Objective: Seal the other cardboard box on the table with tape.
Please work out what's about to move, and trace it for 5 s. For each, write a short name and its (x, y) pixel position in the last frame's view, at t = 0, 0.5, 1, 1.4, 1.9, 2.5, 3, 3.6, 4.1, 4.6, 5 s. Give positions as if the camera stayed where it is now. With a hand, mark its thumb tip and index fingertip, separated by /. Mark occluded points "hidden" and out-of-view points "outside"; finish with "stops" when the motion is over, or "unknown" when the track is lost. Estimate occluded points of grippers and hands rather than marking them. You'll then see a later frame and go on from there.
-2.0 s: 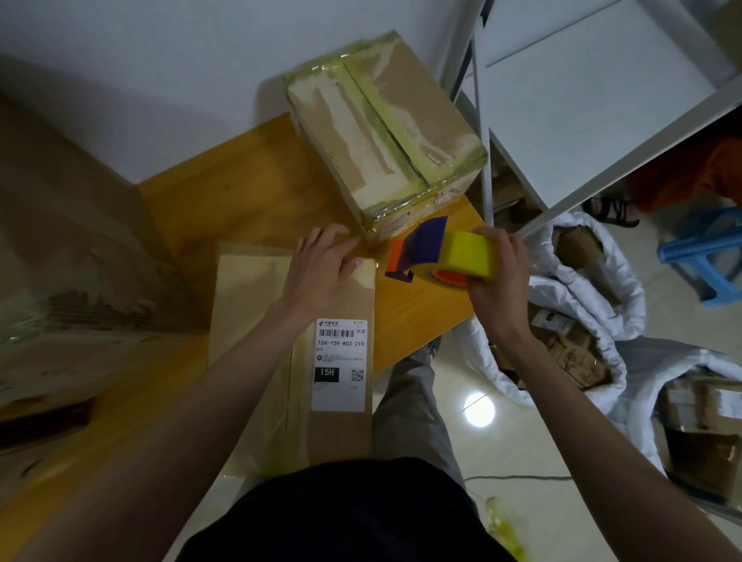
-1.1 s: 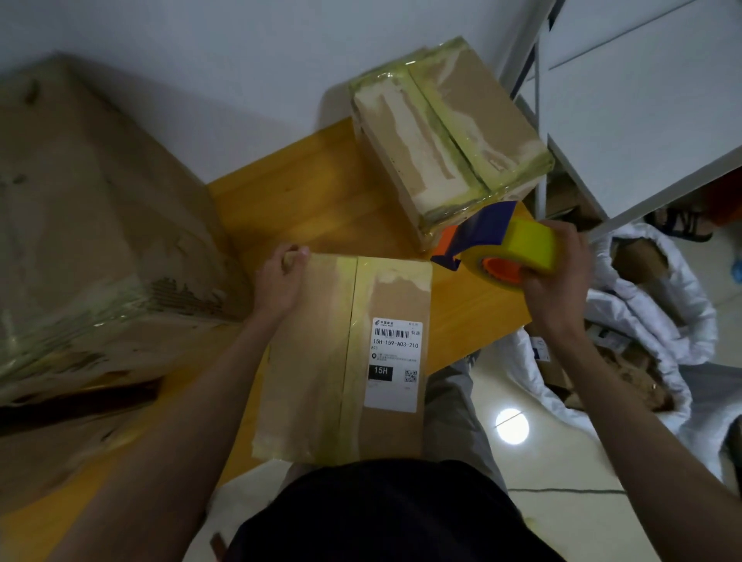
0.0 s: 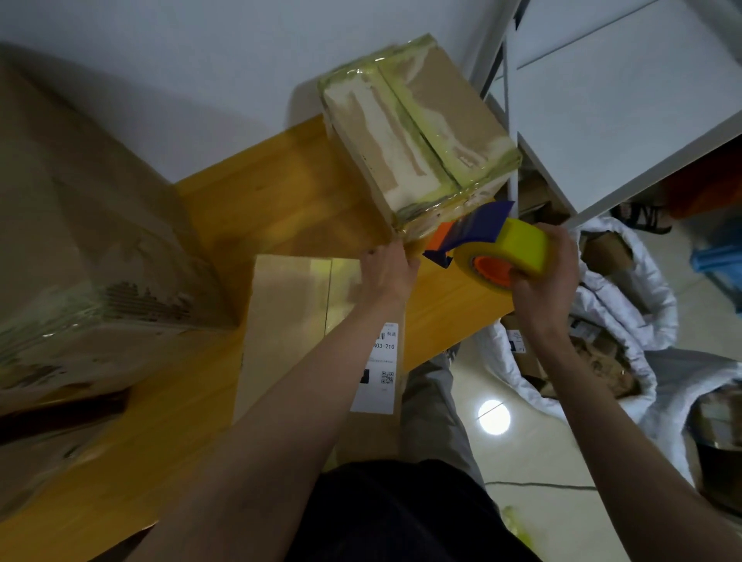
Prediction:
blue and orange tape dispenser with yellow tape: (493, 247) (482, 250) (470, 252) (464, 246) (478, 248) (461, 295) (457, 304) (411, 266) (469, 280) (482, 291) (451, 281)
small cardboard box with white shipping label: (318, 359) (321, 362) (316, 360) (314, 358) (320, 353) (329, 306) (354, 333) (327, 357) (338, 352) (334, 353) (320, 374)
left hand: (410, 252)/(403, 255) (400, 267)/(395, 265) (304, 268)/(277, 259) (312, 260)/(294, 253) (295, 302)/(254, 265) (289, 261)/(235, 247) (306, 332)/(251, 304) (320, 420)/(233, 411) (353, 404)/(250, 375) (326, 349)/(261, 286) (301, 339)/(256, 331)
right hand: (512, 273)/(531, 231) (500, 273)/(518, 233) (492, 278)/(506, 231) (489, 274)/(499, 226) (499, 264)/(519, 230) (468, 317)/(465, 295) (464, 325)/(465, 297) (422, 293)/(415, 264) (480, 303)/(476, 264) (497, 316)/(493, 281) (468, 310)/(470, 253)

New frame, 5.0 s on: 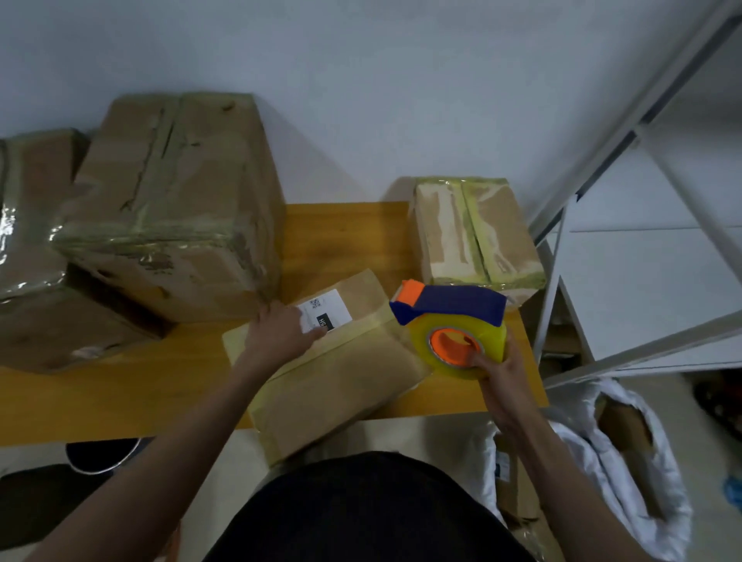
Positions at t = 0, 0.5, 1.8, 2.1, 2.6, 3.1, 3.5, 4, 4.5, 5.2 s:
blue and orange tape dispenser with yellow tape: (454, 328) (447, 323) (456, 329) (453, 323) (456, 318) (453, 322) (454, 322) (422, 295) (402, 285) (405, 287)
left hand: (328, 326)/(298, 311) (373, 282)/(379, 297) (389, 292)/(387, 296) (388, 288)/(387, 292) (381, 283)/(389, 290) (386, 289)/(386, 294) (382, 277)/(381, 277) (381, 264)/(373, 265) (369, 265)/(363, 266) (373, 267)/(360, 278)
right hand: (459, 352)/(476, 315) (450, 347)/(471, 307) (454, 363)/(476, 315) (453, 357)/(471, 310) (454, 354)/(472, 312) (457, 355)/(479, 310) (449, 343)/(484, 318) (415, 320)/(441, 294) (394, 301)/(419, 285) (400, 307)/(428, 286)

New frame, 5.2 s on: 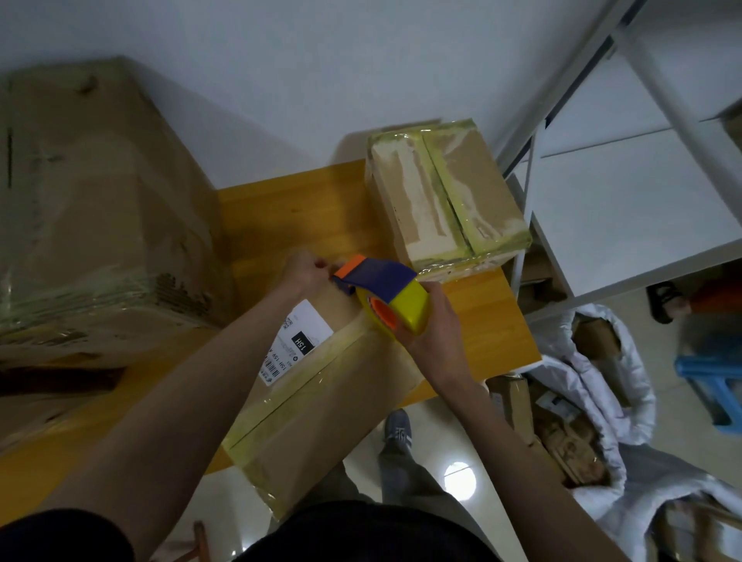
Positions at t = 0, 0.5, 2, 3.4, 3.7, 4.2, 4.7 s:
blue and orange tape dispenser with yellow tape: (386, 292) (424, 328) (473, 393) (477, 325) (500, 342) (469, 350) (467, 360)
small cardboard box with white shipping label: (314, 380) (319, 380) (312, 385) (296, 351) (297, 353) (297, 351) (310, 360)
left hand: (341, 263)/(329, 280) (346, 264)/(335, 275) (363, 319)/(364, 278) (412, 329)/(380, 275) (413, 328)/(391, 277) (408, 329)/(390, 276) (332, 318)/(301, 265)
right hand: (385, 317)/(412, 286) (424, 355)/(453, 318) (468, 415)/(500, 385) (471, 341)/(499, 311) (496, 359)/(523, 306) (474, 360)/(463, 324) (482, 366)/(481, 319)

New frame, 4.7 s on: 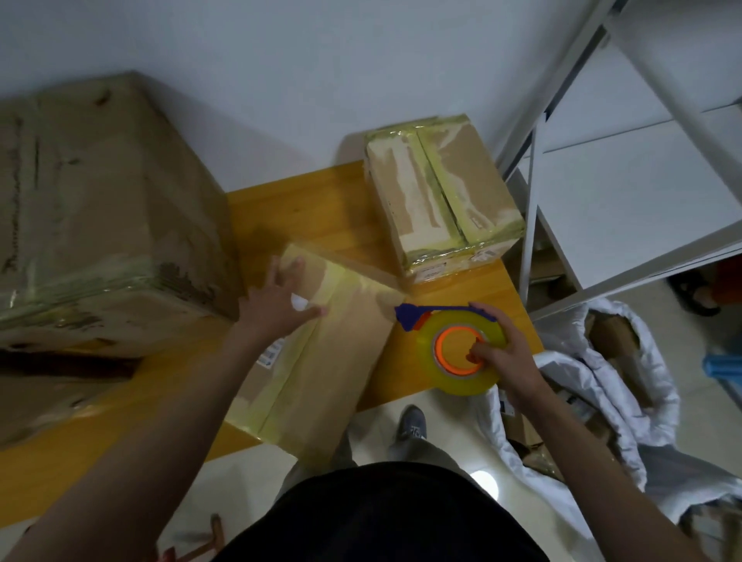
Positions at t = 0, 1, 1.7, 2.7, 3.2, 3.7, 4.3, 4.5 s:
blue and orange tape dispenser with yellow tape: (457, 345) (460, 328) (477, 329) (432, 317) (430, 318) (439, 321) (417, 344) (419, 340)
small cardboard box with white shipping label: (310, 350) (317, 364) (316, 362) (313, 360) (313, 356) (338, 337) (327, 339) (322, 332)
left hand: (327, 307)/(299, 257) (390, 298)/(374, 287) (398, 274)/(397, 290) (308, 275)/(297, 261) (322, 311)/(315, 259) (313, 293)/(271, 260) (339, 335)/(322, 300) (375, 378)/(350, 337)
right hand: (472, 351)/(470, 305) (472, 342)/(487, 297) (484, 343)/(506, 302) (441, 329)/(460, 283) (439, 332)/(458, 287) (449, 335)/(462, 292) (427, 352)/(440, 309) (428, 354)/(441, 312)

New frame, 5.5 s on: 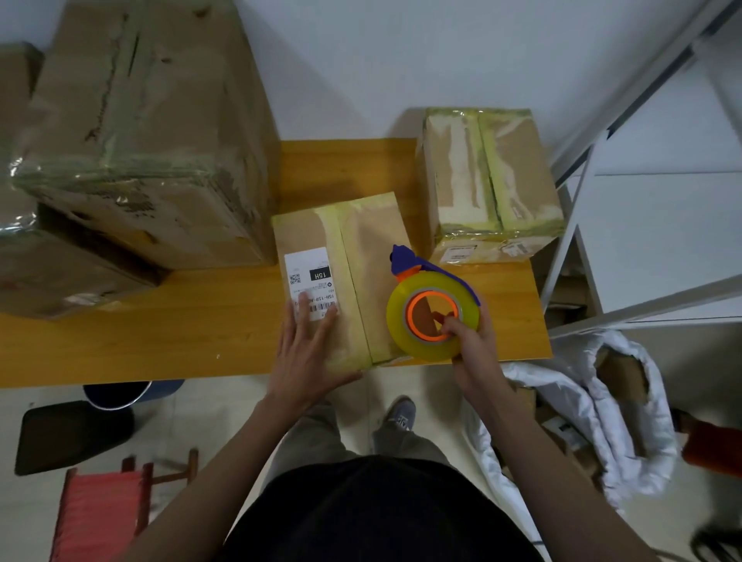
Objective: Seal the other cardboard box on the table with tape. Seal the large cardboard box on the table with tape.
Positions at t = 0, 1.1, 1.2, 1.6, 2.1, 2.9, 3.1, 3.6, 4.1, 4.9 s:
blue and orange tape dispenser with yellow tape: (430, 308) (396, 199) (394, 192) (390, 177) (378, 182) (159, 50) (150, 51) (142, 78) (188, 151) (143, 158)
small cardboard box with white shipping label: (348, 284) (310, 135) (313, 128) (333, 117) outside stops
large worn cardboard box: (153, 133) (153, 133) (153, 133) (153, 133) (153, 133) (184, 151) (186, 148) (183, 159) (174, 211) (192, 247)
left hand: (361, 375)/(329, 305) (356, 251)/(341, 187) (356, 245)/(343, 182) (359, 234)/(345, 171) (331, 189)/(323, 151) (67, 116)/(47, 89) (69, 114)/(58, 96) (58, 131)/(54, 120) (38, 200)/(30, 203) (39, 202)/(61, 129)
right hand: (439, 323)/(459, 285) (409, 200)/(433, 175) (406, 191)/(429, 165) (402, 182)/(423, 147) (363, 178)/(419, 158) (145, 66)/(195, 35) (135, 53)/(196, 38) (136, 95)/(176, 51) (183, 176)/(218, 126) (141, 187)/(174, 133)

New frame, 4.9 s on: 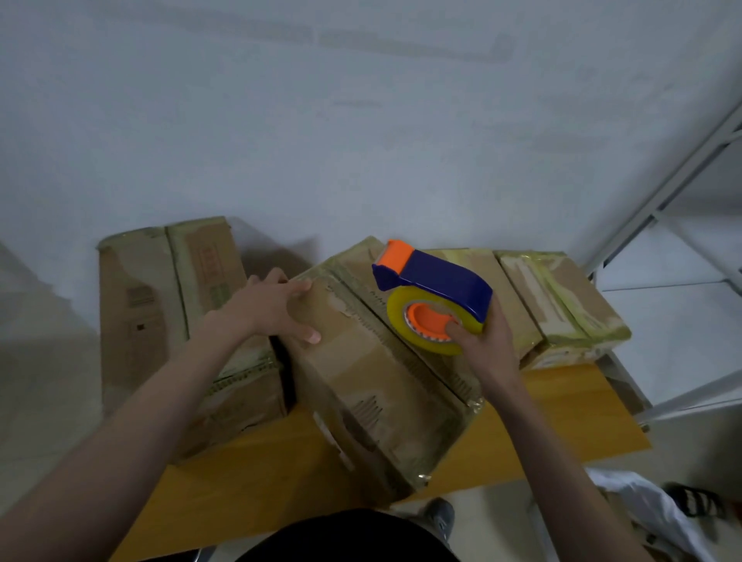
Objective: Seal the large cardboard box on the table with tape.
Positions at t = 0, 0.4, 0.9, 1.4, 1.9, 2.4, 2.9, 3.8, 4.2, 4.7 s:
blue and orange tape dispenser with yellow tape: (436, 300) (424, 312) (434, 322) (432, 322) (424, 317) (422, 311) (413, 307) (411, 315) stops
large worn cardboard box: (380, 369) (406, 386) (405, 384) stops
left hand: (323, 337)/(310, 280) (334, 353)/(320, 309) (361, 271)/(366, 292) (365, 269)/(368, 284) (358, 264)/(366, 285) (345, 279)/(350, 283) (333, 270)/(336, 268) (317, 271)/(314, 275) (324, 284)/(320, 291) (316, 291)/(314, 289)
right hand: (439, 321)/(462, 283) (429, 332)/(453, 294) (443, 342)/(461, 302) (438, 345)/(462, 304) (432, 334)/(462, 313) (430, 328)/(458, 298) (412, 327)/(450, 293) (407, 330)/(441, 293) stops

